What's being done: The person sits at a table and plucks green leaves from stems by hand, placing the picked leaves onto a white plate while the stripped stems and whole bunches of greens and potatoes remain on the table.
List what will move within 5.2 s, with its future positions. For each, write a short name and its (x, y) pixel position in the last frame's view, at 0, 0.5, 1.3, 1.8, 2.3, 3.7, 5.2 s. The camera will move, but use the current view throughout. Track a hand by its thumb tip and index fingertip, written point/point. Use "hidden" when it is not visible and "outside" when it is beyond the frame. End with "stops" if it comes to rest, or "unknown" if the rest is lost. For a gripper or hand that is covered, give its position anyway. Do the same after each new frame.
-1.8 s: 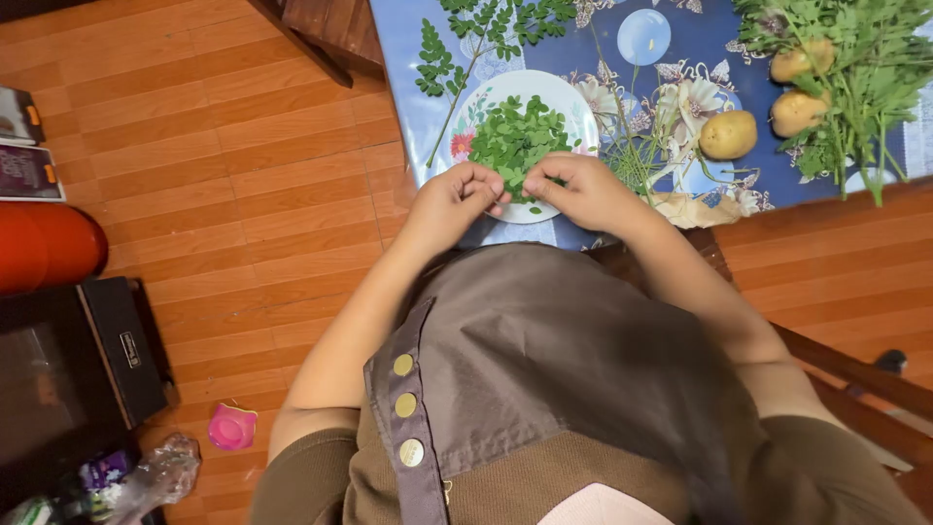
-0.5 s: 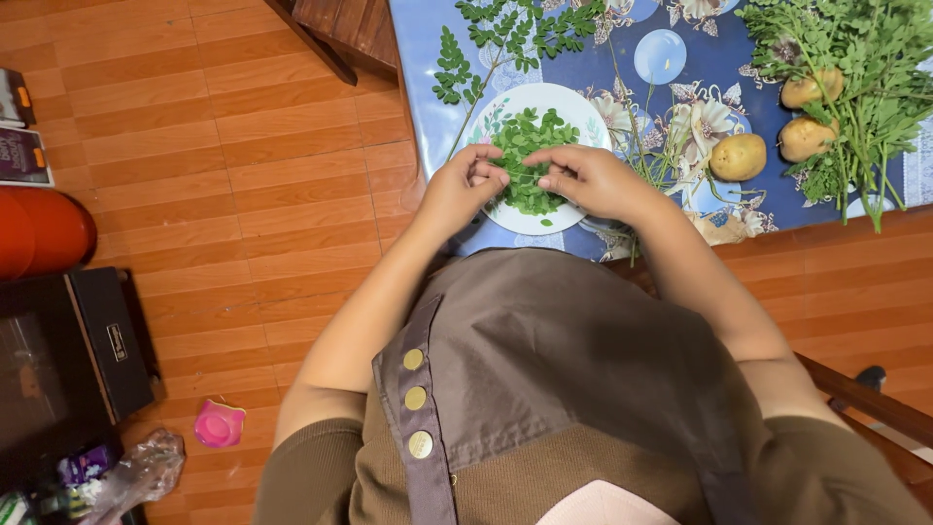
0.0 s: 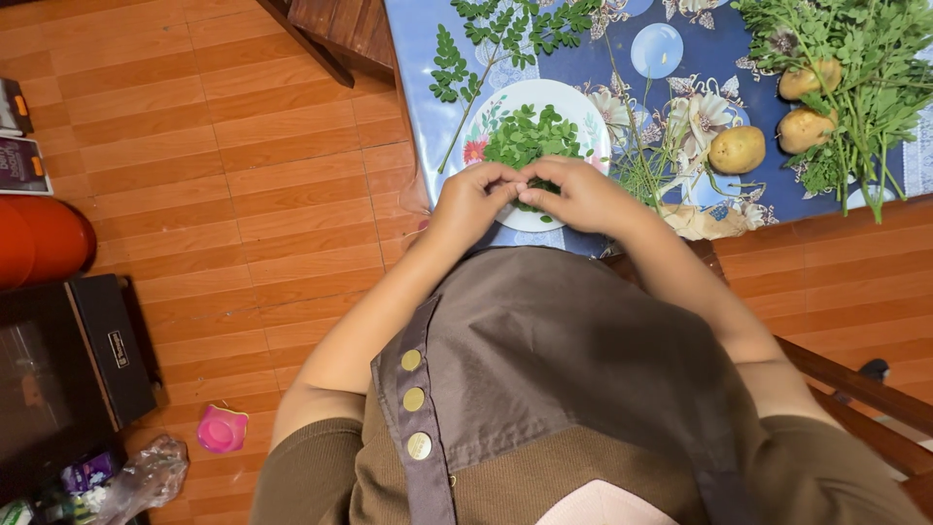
thin, nearly stripped green stem: (522, 187) (540, 205) hidden hidden hidden hidden hidden
left hand: (518, 189)/(519, 181) (525, 196)/(531, 191) (507, 188)/(505, 171) (516, 179)/(512, 176) (497, 177)/(492, 176) (505, 194)/(502, 176) (518, 183)/(513, 178)
right hand: (521, 198)/(518, 183) (555, 215)/(555, 210) (549, 150)/(545, 142) (542, 188)/(538, 159) (533, 189)/(531, 157) (539, 171)/(540, 161) (533, 186)/(533, 170)

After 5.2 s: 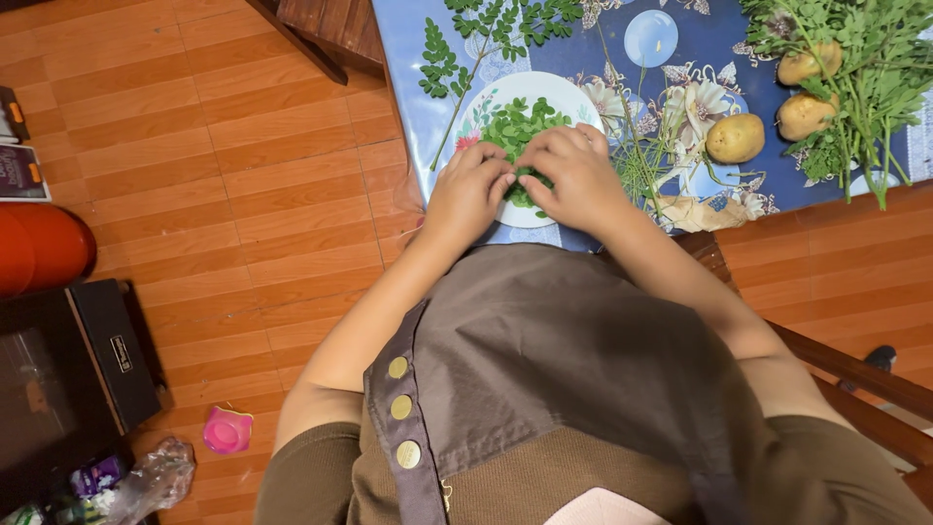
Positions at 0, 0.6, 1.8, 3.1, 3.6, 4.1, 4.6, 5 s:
right hand: (527, 182)/(526, 165) (520, 181)/(523, 177) (537, 175)/(539, 153) (540, 174)/(533, 164) (568, 154)/(560, 141) (540, 189)/(543, 181) (528, 184)/(527, 176) (527, 182)/(525, 165)

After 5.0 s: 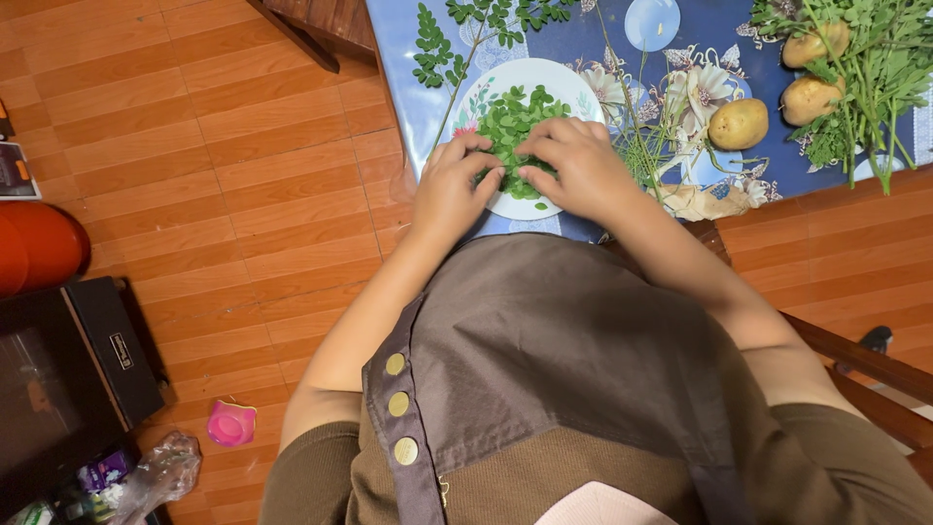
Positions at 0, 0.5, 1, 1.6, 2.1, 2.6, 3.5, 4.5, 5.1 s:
left hand: (498, 174)/(496, 168) (507, 191)/(506, 185) (497, 171)/(494, 163) (495, 176)/(495, 167) (492, 178)/(491, 168) (525, 174)/(519, 164) (516, 166)/(513, 162) (517, 168)/(515, 166) (517, 180)/(519, 185)
right hand: (527, 174)/(524, 157) (533, 184)/(535, 179) (598, 170)/(600, 156) (571, 174)/(571, 172) (571, 152)/(580, 136) (543, 175)/(546, 167) (527, 182)/(530, 173) (538, 185)/(541, 177) (527, 188)/(527, 178)

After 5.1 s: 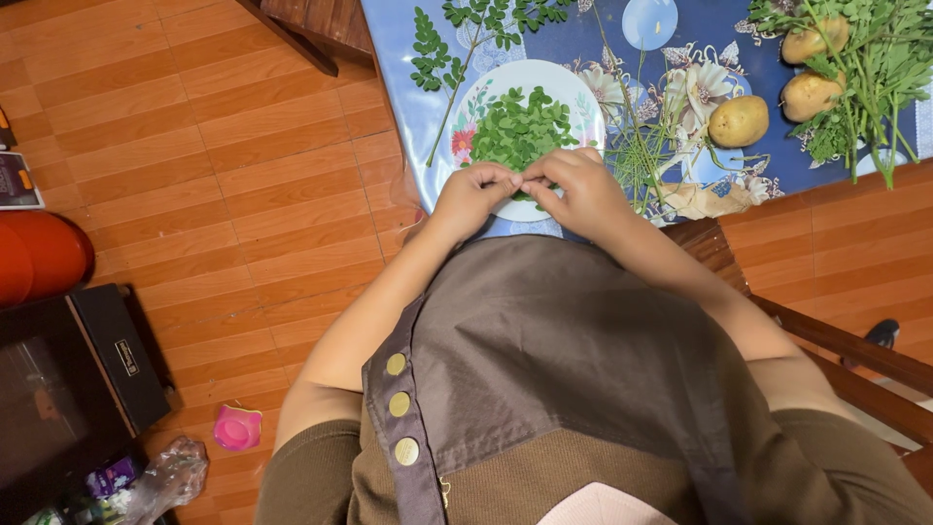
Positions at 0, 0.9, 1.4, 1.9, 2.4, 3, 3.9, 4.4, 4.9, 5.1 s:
large leafy moringa branch: (477, 32) (477, 32) (477, 32) (477, 32) (477, 32) (480, 33) (407, 41) (478, 16) (484, 30) (484, 30)
small leafy moringa sprig: hidden hidden hidden hidden hidden hidden (490, 168) (526, 146) (533, 162) (534, 164)
left hand: (517, 182)/(519, 187) (472, 167)/(474, 161) (436, 154)/(435, 147) (459, 166)/(456, 158) (481, 182)/(476, 174) (437, 143)/(427, 142) (485, 159)/(486, 160) (437, 146)/(424, 136) (512, 182)/(515, 185) (508, 187)/(506, 187)
right hand: (527, 191)/(527, 180) (536, 191)/(530, 151) (578, 148)/(556, 125) (502, 180)/(498, 168) (530, 161)/(526, 145) (539, 158)/(534, 146) (497, 161)/(500, 156) (557, 128)/(550, 127) (578, 139)/(555, 130) (521, 175)/(511, 160)

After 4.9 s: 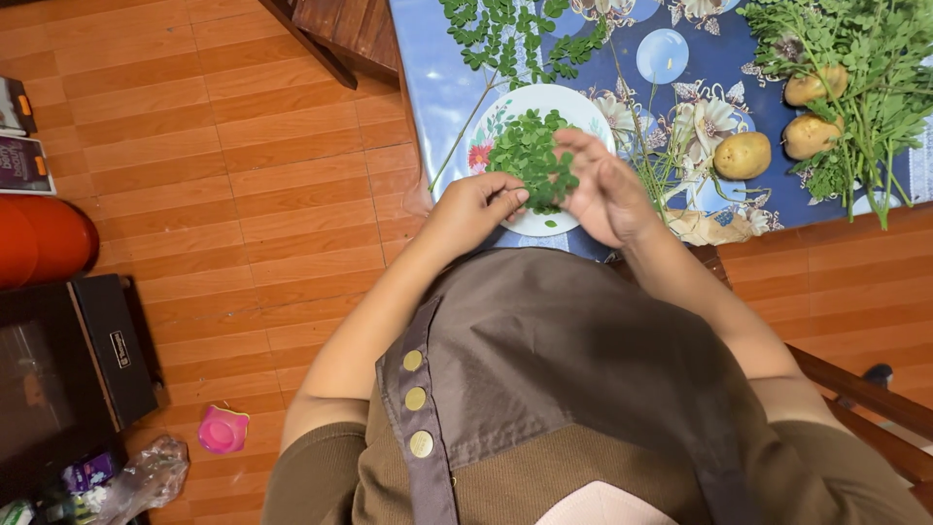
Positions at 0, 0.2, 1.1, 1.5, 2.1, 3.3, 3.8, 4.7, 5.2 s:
small leafy moringa sprig: (545, 178) (545, 181) (527, 190) (525, 186) (530, 193) hidden hidden hidden hidden
left hand: (524, 196)/(526, 199) (520, 200)/(518, 201) (516, 205)/(518, 199) (516, 202)/(510, 184) (513, 201)/(506, 184) (488, 196)/(486, 195) (523, 220)/(521, 221) (527, 187)/(527, 166) (552, 196)/(547, 188)
right hand: (590, 158)/(568, 149) (532, 190)/(524, 175) (527, 179)/(520, 180) (531, 202)/(521, 175) (521, 204)/(518, 190) (554, 173)/(547, 144) (555, 216)/(556, 213) (575, 184)/(577, 178) (564, 193)/(569, 184)

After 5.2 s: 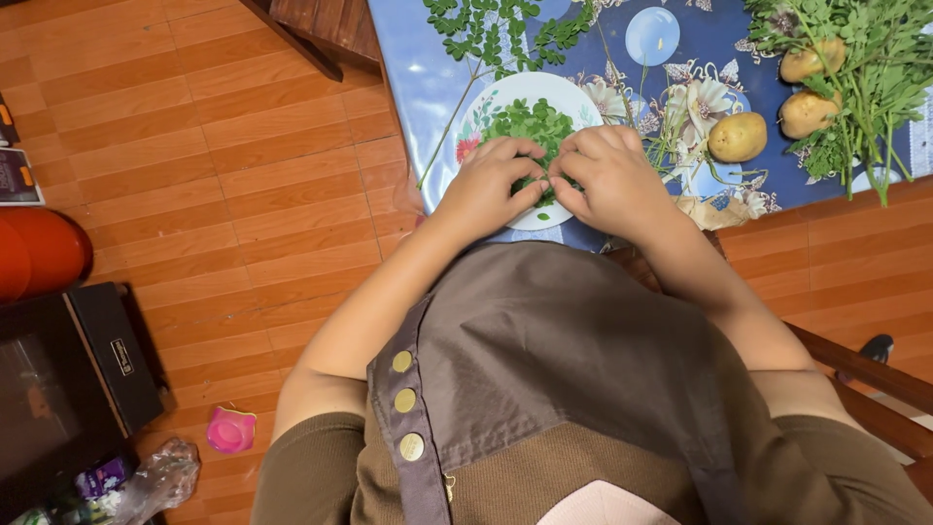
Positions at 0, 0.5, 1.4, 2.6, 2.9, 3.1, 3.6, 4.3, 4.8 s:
left hand: (542, 189)/(537, 181) (535, 190)/(531, 180) (534, 192)/(532, 182) (520, 183)/(516, 180) (518, 183)/(511, 178) (505, 184)/(498, 180) (498, 191)/(494, 181) (495, 193)/(489, 184) (512, 176)/(508, 169)
right hand: (555, 186)/(559, 177) (559, 177)/(562, 172) (552, 189)/(554, 183) (605, 180)/(612, 155) (543, 194)/(538, 172) (551, 171)/(544, 161) (556, 170)/(555, 164) (522, 166)/(521, 155) (546, 167)/(547, 148)

